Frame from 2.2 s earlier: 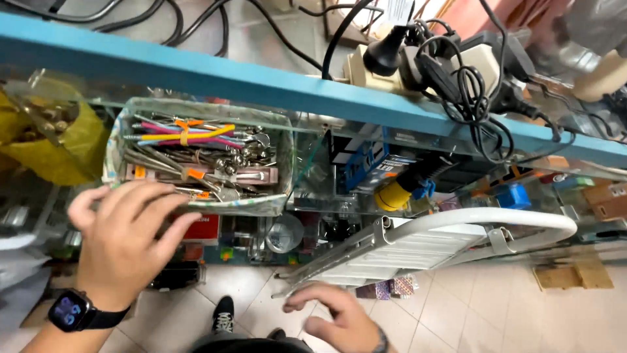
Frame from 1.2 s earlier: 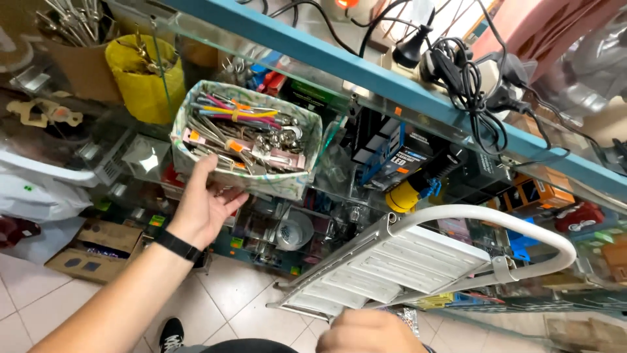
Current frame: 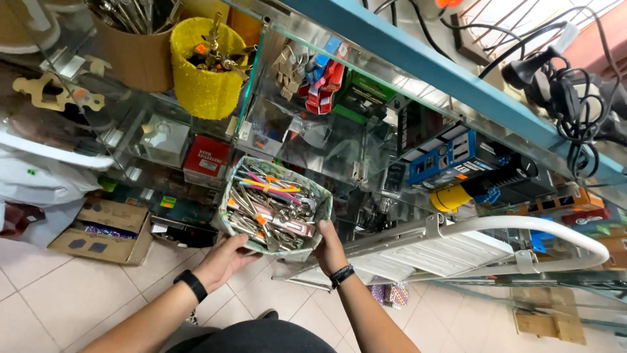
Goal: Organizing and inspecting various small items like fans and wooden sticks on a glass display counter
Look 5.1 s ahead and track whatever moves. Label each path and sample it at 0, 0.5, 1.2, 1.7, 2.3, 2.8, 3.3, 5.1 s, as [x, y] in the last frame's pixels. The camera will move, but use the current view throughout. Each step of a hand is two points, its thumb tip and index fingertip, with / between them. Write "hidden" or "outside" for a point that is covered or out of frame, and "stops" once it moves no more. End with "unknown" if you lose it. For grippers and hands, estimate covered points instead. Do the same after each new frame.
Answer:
patterned fabric basket of metal utensils: [274, 208] [276, 191] [165, 222] [145, 168] [141, 156] [161, 139] [160, 134] [160, 134]
bundle of blue and red folding fans: [324, 78] [324, 78] [324, 78] [324, 78] [324, 78] [319, 66] [316, 64] [314, 218]
left hand: [248, 236]/[248, 233] [256, 216]/[255, 211] [128, 269]/[144, 247] [86, 183]/[102, 164] [98, 185]/[115, 162] [130, 149]/[143, 158] [201, 222]/[212, 222] [257, 253]/[243, 198]
right hand: [320, 221]/[315, 212] [304, 219]/[307, 218] [245, 276]/[239, 271] [281, 214]/[278, 200] [283, 104]/[322, 73] [267, 85]/[310, 46] [279, 92]/[304, 59] [303, 251]/[349, 188]

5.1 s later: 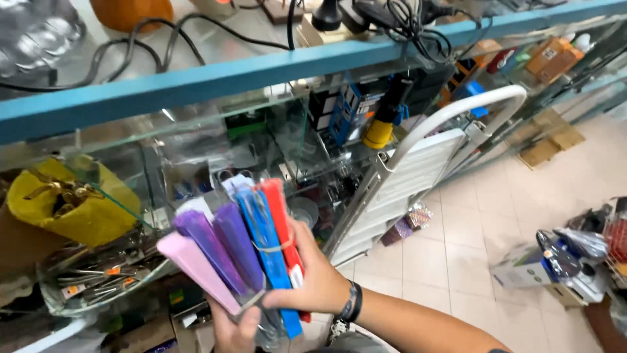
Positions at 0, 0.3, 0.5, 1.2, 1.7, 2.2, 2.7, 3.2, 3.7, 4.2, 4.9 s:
bundle of pink and purple folding fans: [223, 270] [344, 288] [437, 277] [583, 240] [625, 156] outside outside [598, 58] [575, 53] [576, 55] [585, 47]
bundle of wooden folding fans: hidden [355, 240] [439, 237] [608, 256] outside outside outside [613, 66] [586, 58] [588, 47] [588, 47]
bundle of white rainbow folding fans: [237, 186] [368, 224] [459, 235] [604, 268] outside outside outside outside [588, 63] [586, 51] [606, 37]
bundle of blue and red folding fans: [274, 250] [406, 273] [504, 281] outside outside outside outside outside [611, 51] [614, 37] [626, 22]
right hand: [266, 303]/[277, 212] [398, 322]/[386, 235] [465, 314]/[469, 262] outside/[597, 265] outside outside outside outside [604, 53]/[594, 59] [606, 44]/[602, 44] [618, 40]/[606, 38]

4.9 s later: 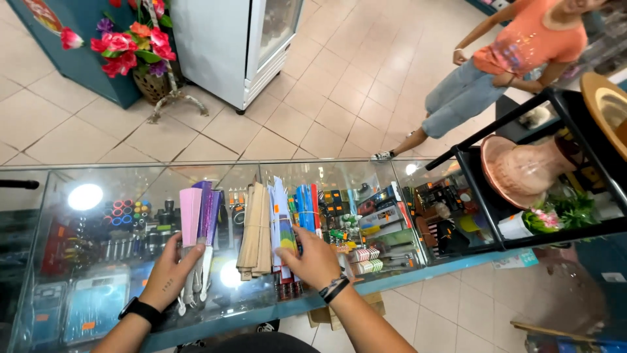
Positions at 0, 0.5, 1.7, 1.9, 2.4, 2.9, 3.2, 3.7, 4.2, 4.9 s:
bundle of pink and purple folding fans: [198, 238] [194, 240] [197, 239] [197, 242] [203, 245] [204, 242] [203, 240] [202, 241] [206, 239] [213, 235]
bundle of white rainbow folding fans: [282, 224] [282, 213] [399, 220] stops
left hand: [200, 245]/[188, 232] [203, 256]/[187, 230] [194, 255]/[189, 232] [192, 256]/[192, 232] [200, 258]/[199, 230] [201, 256]/[199, 228] [200, 252]/[199, 228] [201, 248]/[198, 234] unknown
right hand: [277, 250]/[293, 224] [280, 246]/[292, 220] [295, 245]/[322, 215] [299, 231]/[308, 213] [312, 209]/[293, 210] [293, 217]/[304, 194] [292, 212]/[296, 213] [266, 217]/[281, 196] [241, 231]/[257, 195] [194, 262]/[199, 222]

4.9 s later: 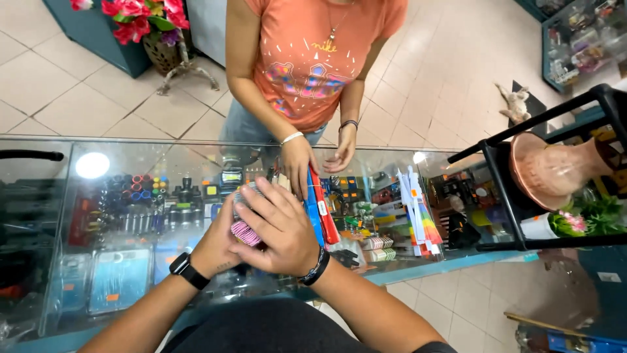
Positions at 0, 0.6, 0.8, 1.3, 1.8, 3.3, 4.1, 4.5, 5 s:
bundle of pink and purple folding fans: [245, 221] [237, 217] [242, 210] [209, 213] [209, 218] stops
bundle of wooden folding fans: [282, 183] [282, 183] [282, 183] [283, 228] [287, 227] [269, 240] [282, 269] [280, 273] [274, 282]
left hand: [267, 249]/[253, 189] [268, 239]/[245, 191] [267, 231]/[243, 194] [232, 201]/[190, 177] [297, 255]/[285, 190] [277, 217]/[269, 219] [242, 237]/[260, 249] [230, 245]/[252, 260] [221, 251]/[242, 266]
right hand: [227, 247]/[235, 208] [230, 243]/[234, 197] [257, 236]/[282, 169] [272, 230]/[297, 210] [283, 257]/[278, 207] [257, 263]/[268, 220] [333, 238]/[306, 242] [335, 242]/[306, 243] [327, 246]/[300, 250]

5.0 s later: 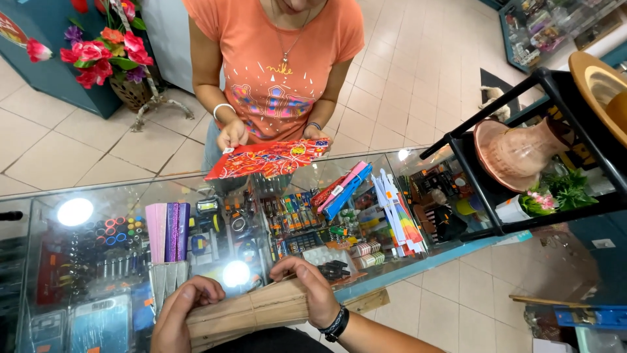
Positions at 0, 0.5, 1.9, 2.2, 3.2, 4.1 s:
bundle of wooden folding fans: [250, 312] [251, 310] [256, 289] [254, 296] stops
left hand: [191, 288]/[217, 300] [198, 271]/[217, 289] [217, 254]/[227, 270] [226, 274]/[233, 284] stops
right hand: [299, 266]/[274, 274] [293, 255]/[274, 269] [286, 245]/[280, 253] [275, 263]/[273, 269] stops

